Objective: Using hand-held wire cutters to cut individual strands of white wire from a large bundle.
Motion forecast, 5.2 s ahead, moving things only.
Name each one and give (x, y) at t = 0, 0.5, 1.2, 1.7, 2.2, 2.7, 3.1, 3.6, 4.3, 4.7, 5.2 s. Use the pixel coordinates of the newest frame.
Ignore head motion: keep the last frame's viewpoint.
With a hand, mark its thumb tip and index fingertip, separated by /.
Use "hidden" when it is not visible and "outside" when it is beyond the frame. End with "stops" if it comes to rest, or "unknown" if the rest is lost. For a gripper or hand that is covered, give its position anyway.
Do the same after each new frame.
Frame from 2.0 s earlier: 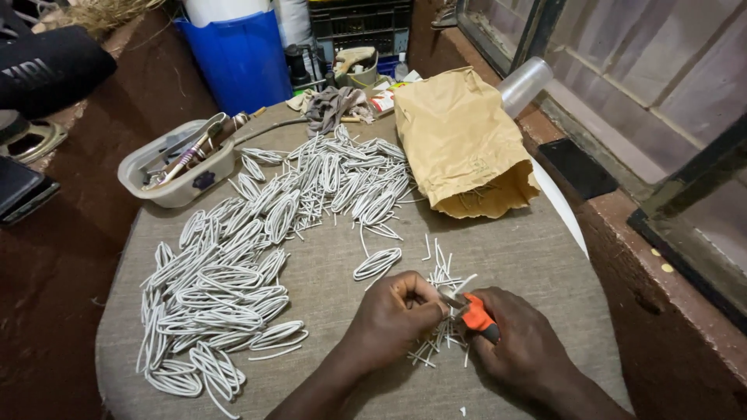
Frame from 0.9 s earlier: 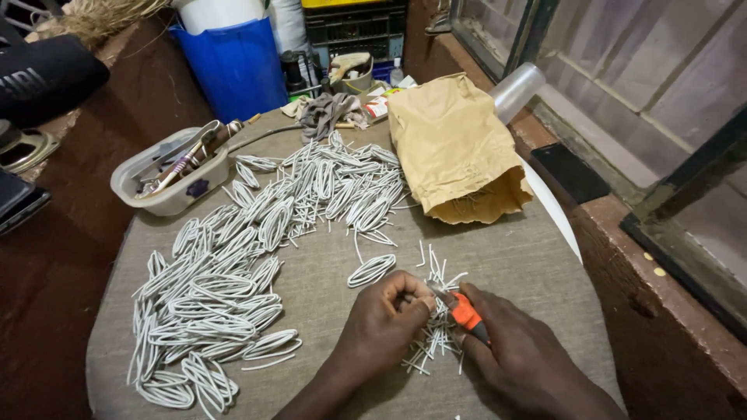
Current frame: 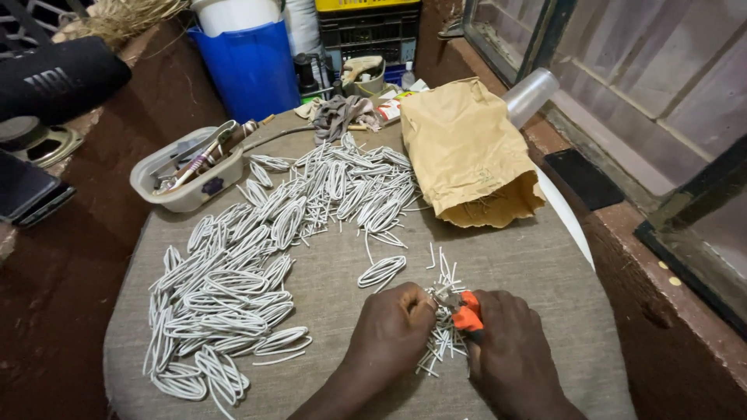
orange-handled wire cutters: (466, 313) (491, 328) (485, 313) (474, 327) (484, 331) (476, 323) stops
oval coil of white wire: (382, 272) (382, 272) (382, 272) (384, 273) (284, 242) hidden hidden hidden hidden hidden hidden
oval coil of white wire: (379, 212) (379, 212) (379, 212) (379, 212) (379, 212) (379, 212) (379, 208) (369, 205) (360, 202) (326, 200) (300, 271)
left hand: (424, 306)/(426, 326) (451, 317)/(441, 339) (444, 335)/(450, 339) (382, 290)/(377, 281) (293, 252)/(274, 244) (372, 232)/(384, 241) (382, 212)/(381, 214) (365, 210)/(368, 200) (358, 205)/(358, 211) (321, 199)/(327, 204) (390, 220)/(376, 203)
right hand: (477, 347)/(468, 302) (486, 354)/(480, 351) (499, 346)/(480, 293) (488, 342)/(470, 293) (512, 356)/(486, 291) (498, 352)/(485, 285) (502, 358)/(483, 288) (500, 355)/(483, 288) (494, 351)/(483, 290) (491, 352)/(482, 289) (492, 357)/(482, 291)

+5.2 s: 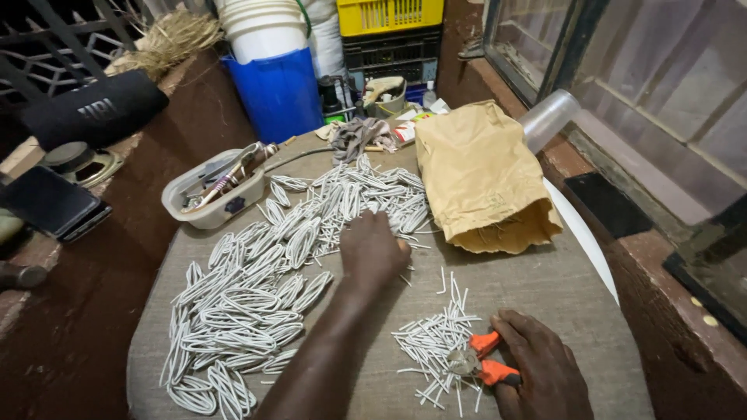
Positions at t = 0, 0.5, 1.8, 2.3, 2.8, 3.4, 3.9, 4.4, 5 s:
orange-handled wire cutters: (488, 359) (489, 358) (489, 361) (489, 360) (490, 362) (480, 343) (467, 355) stops
looped bundle of white wire: (409, 215) (386, 214) hidden hidden hidden hidden hidden hidden hidden
left hand: (401, 243)/(388, 225) (391, 232)/(385, 227) (343, 249)/(334, 223) (383, 228)/(358, 192) (374, 205)/(345, 185) (336, 188)/(321, 168) (313, 200)/(320, 216) (344, 250)/(320, 240) (324, 266)/(335, 256)
right hand: (505, 390)/(495, 319) (507, 384)/(495, 316) (506, 390)/(495, 318) (506, 389)/(494, 319) (505, 388)/(495, 323) (479, 364)/(491, 309) (419, 299)/(416, 260) (375, 229)/(387, 204) (386, 264)/(366, 252)

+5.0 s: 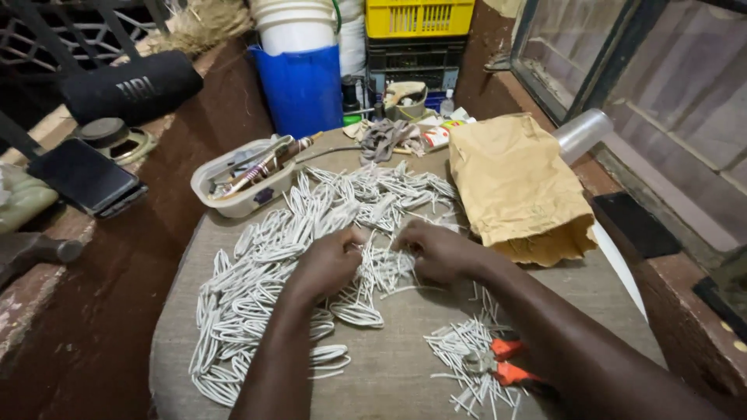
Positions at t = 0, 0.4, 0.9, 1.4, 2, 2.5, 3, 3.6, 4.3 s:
bunch of white wire coils: hidden hidden hidden (309, 220) (316, 222) (300, 208) (314, 217) (319, 219) (320, 220)
left hand: (364, 262)/(371, 253) (353, 262)/(347, 261) (371, 315)/(365, 299) (316, 237)/(321, 242) (329, 231)/(320, 229) (306, 222)/(295, 216) (322, 242)/(307, 214) (325, 245)/(311, 219) (326, 239)/(313, 221)
right hand: (422, 265)/(401, 252) (383, 232)/(389, 224) (380, 199)/(377, 195) (373, 192)/(362, 179) (356, 203)/(351, 194) (368, 217)/(364, 213) (440, 245)/(428, 224) (440, 210)/(419, 207) (430, 237)/(422, 227)

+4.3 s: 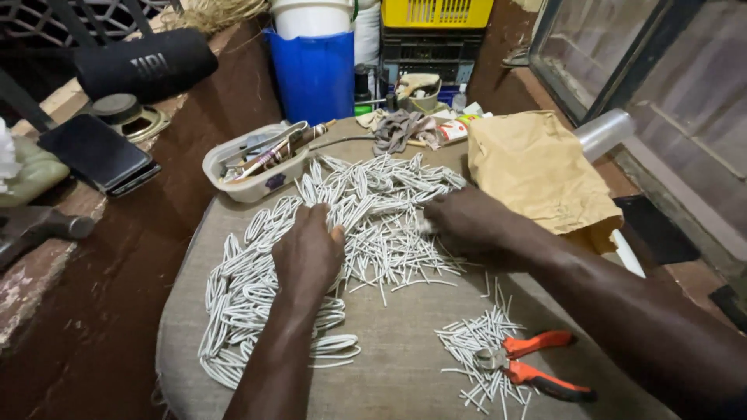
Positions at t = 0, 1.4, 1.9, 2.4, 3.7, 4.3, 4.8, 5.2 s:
orange-handled wire cutters: (518, 360) (590, 352) (596, 331) (574, 367) (457, 418) stops
bunch of short white wire pieces: (479, 348) (479, 348) (479, 348) (479, 348) (460, 337) (469, 332) (538, 296) (542, 244)
left hand: (340, 230)/(327, 210) (504, 303)/(501, 301) (500, 328)/(524, 334) (511, 335)/(527, 334) (449, 326)/(453, 339) (459, 329)/(459, 345) (536, 250)/(524, 226) (517, 260)/(514, 238)
right hand: (444, 233)/(436, 222) (576, 362)/(564, 345) (583, 346)/(571, 307) (552, 382)/(531, 331) (463, 356)/(464, 313) (472, 340)/(481, 328) (540, 276)/(537, 284) (541, 204)/(534, 216)

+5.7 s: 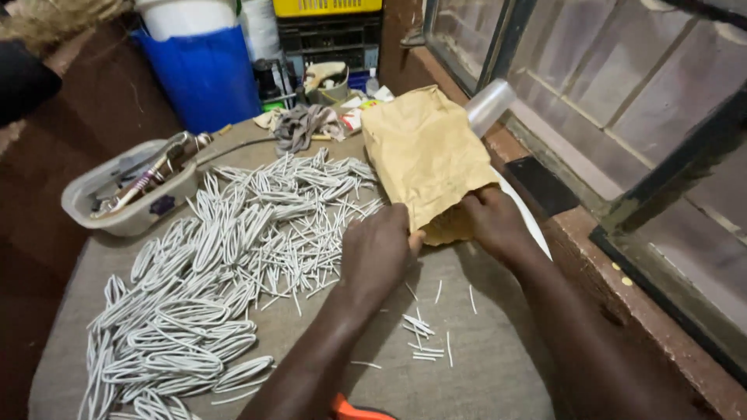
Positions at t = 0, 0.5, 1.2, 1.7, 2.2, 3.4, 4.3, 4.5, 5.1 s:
small cluster of short white wire pieces: (421, 334) (421, 334) (421, 334) (421, 334) (421, 334) (421, 334) (421, 334) (397, 339) (403, 326)
left hand: (422, 234)/(404, 231) (383, 323)/(388, 336) (366, 344)/(359, 329) (380, 299)/(376, 319) (424, 312)/(421, 308) (396, 312)/(384, 325) (375, 320)/(378, 326) (368, 292)/(376, 285) (369, 286)/(379, 291)
right hand: (460, 195)/(458, 202) (442, 301)/(423, 298) (445, 376)/(436, 326) (482, 269)/(447, 266) (500, 254)/(450, 262) (527, 255)/(459, 258) (406, 346)/(397, 293) (391, 366)/(378, 301) (403, 324)/(409, 327)

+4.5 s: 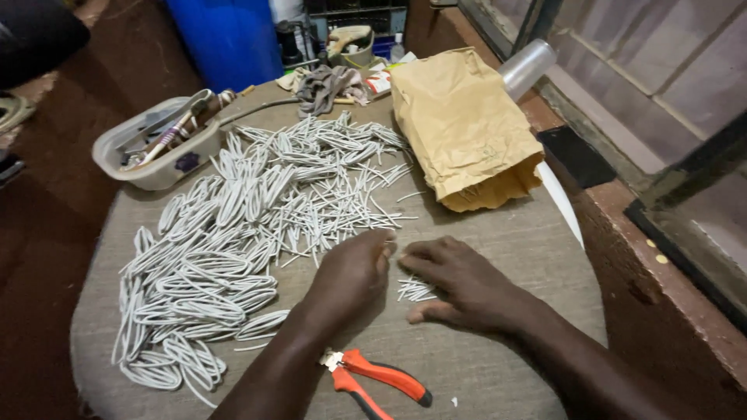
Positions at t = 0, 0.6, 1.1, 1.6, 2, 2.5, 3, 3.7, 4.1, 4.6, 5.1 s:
small cluster of short white wire pieces: (416, 288) (421, 282) (434, 286) (439, 286) (429, 292) (448, 269) hidden hidden hidden hidden hidden
left hand: (386, 250)/(394, 245) (387, 244)/(397, 251) (403, 286)/(413, 271) (424, 287)/(411, 300) (402, 293)/(412, 293) (418, 284)/(406, 294) (411, 285)/(402, 296) (410, 277)/(398, 289) (422, 272)/(420, 281) (326, 215)/(337, 205) (320, 252)/(338, 269)
right hand: (405, 323)/(395, 261) (419, 284)/(426, 288) (490, 169)/(490, 157) (431, 316)/(428, 261) (437, 300)/(432, 306) (449, 278)/(440, 290) (495, 188)/(495, 188) (493, 195)/(505, 209) (426, 289)/(431, 301) (485, 197)/(494, 194) (366, 390)/(375, 364)

